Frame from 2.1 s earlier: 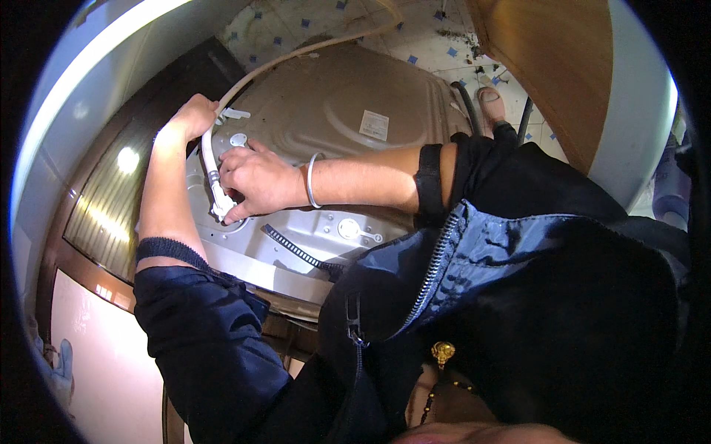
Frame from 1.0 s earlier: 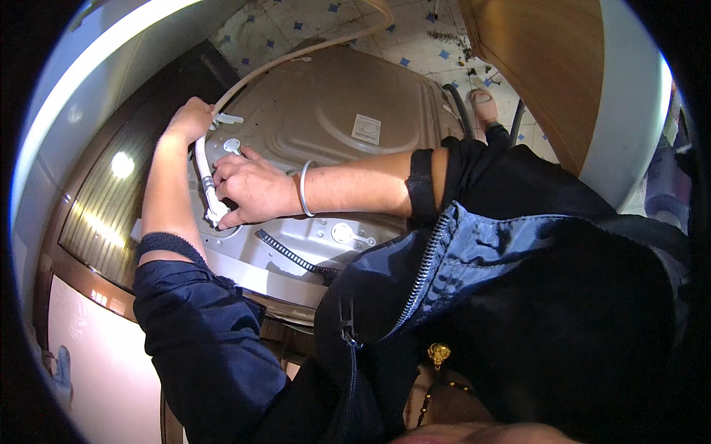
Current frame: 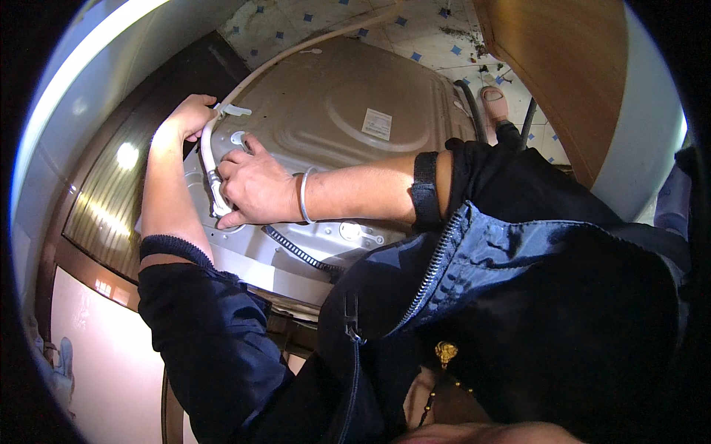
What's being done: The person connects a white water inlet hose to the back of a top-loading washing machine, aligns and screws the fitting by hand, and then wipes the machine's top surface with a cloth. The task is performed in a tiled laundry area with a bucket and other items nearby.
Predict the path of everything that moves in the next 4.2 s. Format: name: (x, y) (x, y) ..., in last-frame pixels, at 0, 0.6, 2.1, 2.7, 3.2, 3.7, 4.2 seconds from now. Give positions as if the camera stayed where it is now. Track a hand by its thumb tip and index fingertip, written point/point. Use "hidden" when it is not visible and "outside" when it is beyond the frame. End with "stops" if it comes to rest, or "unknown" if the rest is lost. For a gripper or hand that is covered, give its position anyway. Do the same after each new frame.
white inlet hose screw fitting: (221, 205) (216, 184) (220, 195) stops
left hand: (214, 113)/(213, 99) (199, 86)/(192, 63) (155, 173)/(157, 164) stops
right hand: (229, 230)/(234, 193) (222, 222)/(224, 197) (219, 214)/(216, 187) (227, 211)/(223, 186) (234, 213)/(237, 190) (234, 214)/(236, 189) (236, 215)/(241, 192)

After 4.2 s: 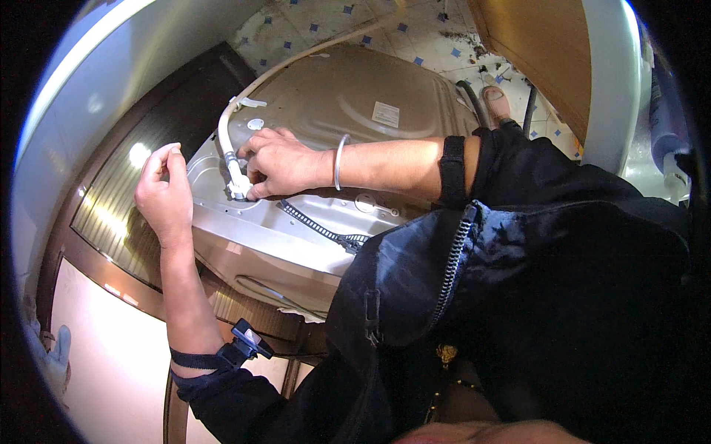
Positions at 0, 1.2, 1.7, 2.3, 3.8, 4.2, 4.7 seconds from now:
right hand: (251, 202)/(256, 180) (249, 200)/(229, 186) (245, 204)/(226, 187) (243, 205)/(239, 182) (257, 197)/(234, 186) (247, 207)/(241, 184) (257, 195)/(229, 194)

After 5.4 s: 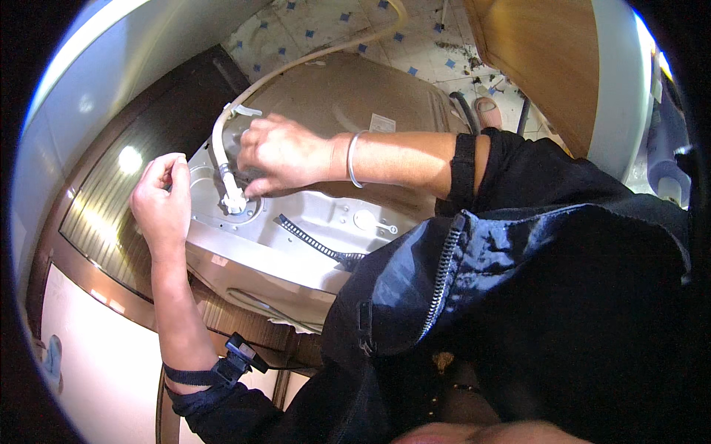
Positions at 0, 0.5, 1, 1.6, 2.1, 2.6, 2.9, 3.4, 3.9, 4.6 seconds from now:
white inlet hose screw fitting: (234, 200) (229, 199) (228, 198) (227, 198) (229, 195) (231, 191) (232, 183) (232, 193) (232, 193) (228, 185)
left hand: (178, 162)/(179, 159) (177, 162)/(178, 157) (169, 162)/(172, 155) (157, 163)/(158, 151) (160, 164)/(160, 147) (164, 160)/(163, 143) (169, 150)/(166, 138) (168, 144)/(168, 140) (202, 163)/(191, 167) (214, 204)/(213, 197)
right hand: (254, 203)/(243, 175) (240, 213)/(254, 191) (234, 216)/(260, 201) (232, 212)/(254, 191) (235, 211)/(254, 191) (231, 205)/(255, 188) (228, 193)/(257, 174) (278, 138)/(294, 125) (341, 196)/(355, 179) (239, 202)/(249, 186)

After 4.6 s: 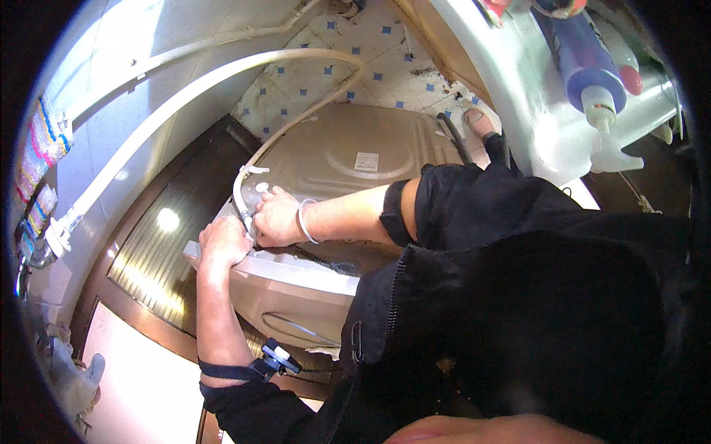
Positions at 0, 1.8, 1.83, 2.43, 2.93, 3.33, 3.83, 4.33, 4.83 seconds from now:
white inlet hose screw fitting: (250, 228) (252, 249) (252, 249) (252, 249) hidden hidden hidden hidden hidden
white cleaning cloth: hidden (351, 360) (351, 360) (351, 360) (351, 360) (351, 360) (351, 360) (332, 329) (336, 333)
left hand: (241, 243)/(241, 239) (272, 308)/(259, 288) (281, 323)/(268, 304) (393, 357)/(384, 345) (422, 349)/(415, 342) (416, 354)/(421, 353) (414, 361)/(386, 361) (341, 337)/(328, 334) (338, 340)/(321, 337)
right hand: (262, 241)/(269, 229) (359, 197)/(368, 186) (374, 201)/(381, 190) unknown

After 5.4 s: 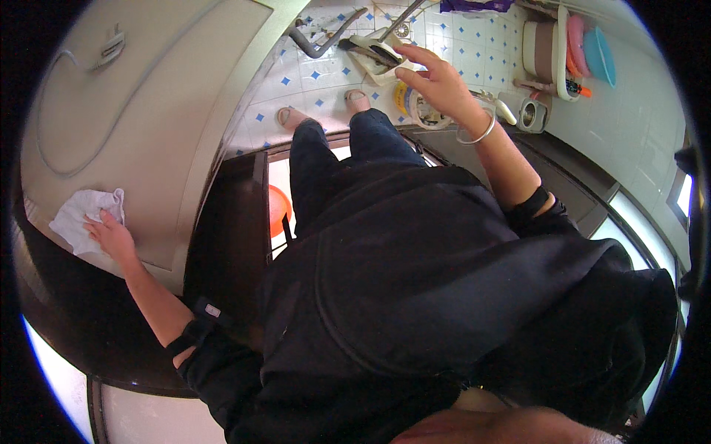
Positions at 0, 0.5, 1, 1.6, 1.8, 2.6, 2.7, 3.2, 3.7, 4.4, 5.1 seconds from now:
white cleaning cloth: (88, 218) (172, 176) (328, 103) (356, 117) (347, 122) (343, 157) (341, 171) (176, 112) (149, 200) hidden hidden
left hand: (102, 210)/(85, 216) (160, 185)/(155, 166) (311, 102)/(311, 79) (344, 111)/(336, 109) (336, 117)/(328, 117) (347, 164)/(335, 150) (350, 189)/(335, 167) (329, 284)/(318, 271) (347, 294)/(341, 284) (344, 315)/(339, 307) (346, 293)/(342, 285)
right hand: (397, 72)/(392, 48) (380, 85)/(366, 43) (351, 108)/(320, 72) (362, 108)/(355, 89) (354, 114)/(352, 92) (358, 166)/(316, 130) (357, 165)/(319, 153) (188, 102)/(167, 81) (165, 187)/(149, 203) (211, 127)/(151, 98) unknown

